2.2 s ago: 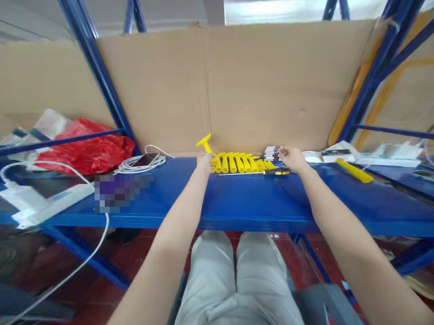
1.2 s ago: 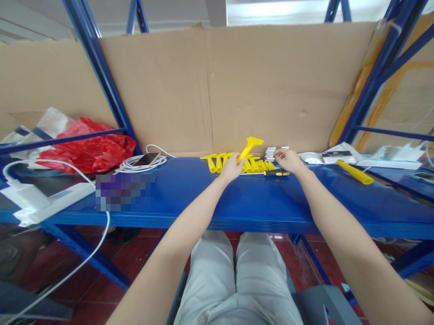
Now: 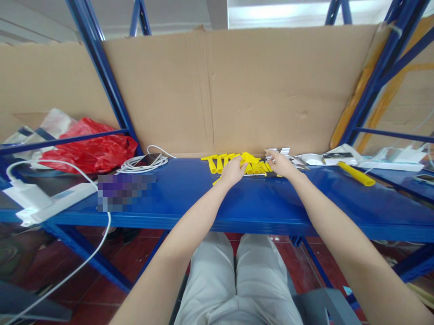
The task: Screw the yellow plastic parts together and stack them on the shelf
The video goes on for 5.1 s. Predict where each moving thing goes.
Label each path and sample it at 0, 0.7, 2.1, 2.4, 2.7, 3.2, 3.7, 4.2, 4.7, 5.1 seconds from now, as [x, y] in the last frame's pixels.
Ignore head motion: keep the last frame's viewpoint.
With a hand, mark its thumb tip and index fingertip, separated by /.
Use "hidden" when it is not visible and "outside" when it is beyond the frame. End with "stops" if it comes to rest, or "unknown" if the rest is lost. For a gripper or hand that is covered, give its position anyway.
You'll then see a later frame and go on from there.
gray metal scraper blade: hidden [292, 167] [292, 169] [293, 169] [292, 169] [291, 167] [289, 159] [253, 159] stops

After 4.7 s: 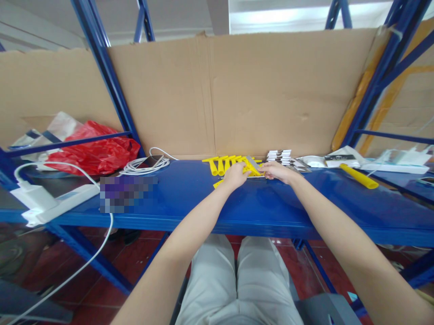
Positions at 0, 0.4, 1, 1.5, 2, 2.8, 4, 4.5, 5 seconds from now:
gray metal scraper blade: [254, 163] [255, 165] [256, 165] [256, 166] [267, 170] [265, 172] [257, 168] stops
left hand: [248, 171]/[247, 168] [248, 172]/[250, 160] [248, 171]/[254, 164] [248, 171]/[255, 164] [254, 175]/[265, 167] [252, 175]/[264, 169] [247, 171]/[254, 166] stops
right hand: [252, 169]/[262, 173] [253, 174]/[260, 175] [252, 169]/[260, 171] [253, 170]/[260, 170] [258, 162]/[261, 164] [255, 160]/[262, 164] [277, 168]/[276, 170] [269, 167]/[262, 167] [264, 168]/[258, 169]

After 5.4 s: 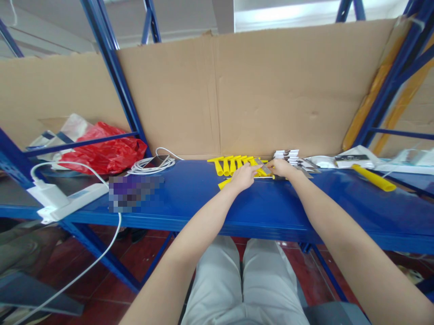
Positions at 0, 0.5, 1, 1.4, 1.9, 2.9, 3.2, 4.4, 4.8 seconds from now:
small yellow plastic clamp plate: hidden [271, 167] [271, 161] [280, 159] [278, 158] [267, 156] [267, 156] [261, 161] [260, 164]
left hand: [255, 172]/[261, 166] [255, 172]/[260, 166] [254, 171]/[261, 165] [254, 171]/[260, 165] [254, 172]/[260, 165] [254, 171]/[261, 165] [254, 170]/[261, 164] [253, 172]/[254, 156] [254, 172]/[254, 158]
right hand: [269, 168]/[261, 168] [269, 164]/[264, 166] [273, 157]/[270, 158] [284, 151]/[281, 150] [276, 154]/[278, 151] [262, 154]/[263, 155] [263, 154]/[264, 154] [254, 160]/[262, 162] [254, 162]/[262, 165]

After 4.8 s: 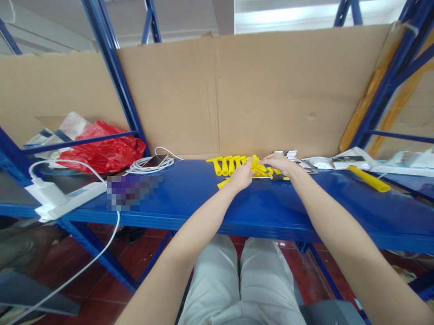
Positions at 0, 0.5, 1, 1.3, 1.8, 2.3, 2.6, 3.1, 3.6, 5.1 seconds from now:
small yellow plastic clamp plate: [258, 164] [261, 168] [260, 165] [259, 165] [259, 164] [258, 166] [259, 166] [263, 172] [263, 173] [264, 176]
left hand: [252, 172]/[253, 158] [253, 170]/[257, 164] [253, 169]/[257, 164] [251, 169]/[256, 164] [250, 168]/[256, 163] [251, 171]/[256, 166] [253, 172]/[258, 164] [255, 174]/[261, 169] [256, 175]/[262, 170] [258, 179]/[264, 174]
right hand: [253, 162]/[260, 165] [254, 161]/[261, 162] [255, 161]/[265, 164] [253, 159]/[265, 163] [253, 157]/[265, 163] [254, 169]/[264, 169] [259, 170]/[265, 169] [294, 168]/[291, 169] [289, 173]/[288, 174] [290, 176]/[289, 174]

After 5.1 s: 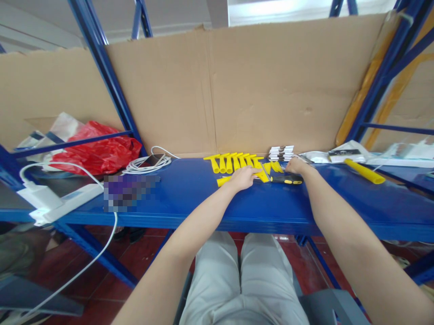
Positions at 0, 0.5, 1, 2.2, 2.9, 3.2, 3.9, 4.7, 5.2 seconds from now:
yellow T-shaped scraper handle: [240, 177] [240, 177] [240, 177] [240, 176] [239, 175] [238, 174] [238, 173] [230, 156] [234, 170]
left hand: [255, 175]/[262, 170] [254, 175]/[261, 170] [255, 175]/[261, 169] [255, 174]/[261, 170] [253, 172]/[259, 168] [253, 171]/[259, 168] [252, 171]/[256, 159] [236, 152]/[237, 147] [242, 158]/[237, 155]
right hand: [287, 171]/[286, 170] [285, 172]/[286, 170] [286, 169]/[286, 167] [262, 161]/[259, 162] [262, 162]/[255, 163] [262, 161]/[254, 161] [253, 162]/[266, 161] [290, 164]/[289, 162] [293, 170]/[292, 162]

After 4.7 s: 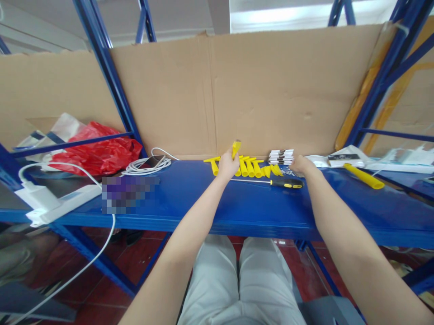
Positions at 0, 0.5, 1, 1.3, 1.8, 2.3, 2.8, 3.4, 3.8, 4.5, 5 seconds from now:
yellow T-shaped scraper handle: [231, 159] [234, 173] [235, 180] [235, 179] [236, 180] [237, 180] [236, 179] [235, 179] stops
gray metal scraper blade: [238, 141] [236, 147] [245, 158] [245, 158] [246, 158] [248, 157] [245, 155] [239, 154] hidden hidden hidden
black and yellow screwdriver: [271, 181] [271, 181] [271, 181] [271, 181] [271, 181] [271, 181] [271, 181] [271, 181] [275, 173] [285, 156] [295, 153]
left hand: [236, 154]/[238, 150] [242, 161]/[238, 158] [246, 171]/[245, 167] [245, 170]/[245, 166] [248, 170]/[247, 166] [249, 171]/[250, 167] [250, 168]/[247, 163] [245, 167]/[242, 162] [243, 167]/[240, 162] [242, 167]/[239, 162] [239, 168]/[237, 163]
right hand: [290, 168]/[289, 165] [293, 173]/[293, 166] [293, 175]/[290, 173] [292, 175]/[290, 173] [256, 165]/[257, 160] [254, 167]/[255, 158] [247, 165]/[252, 158] [295, 192]/[294, 183] [294, 176]/[294, 167] [301, 137]/[301, 144] [325, 143]/[322, 143]

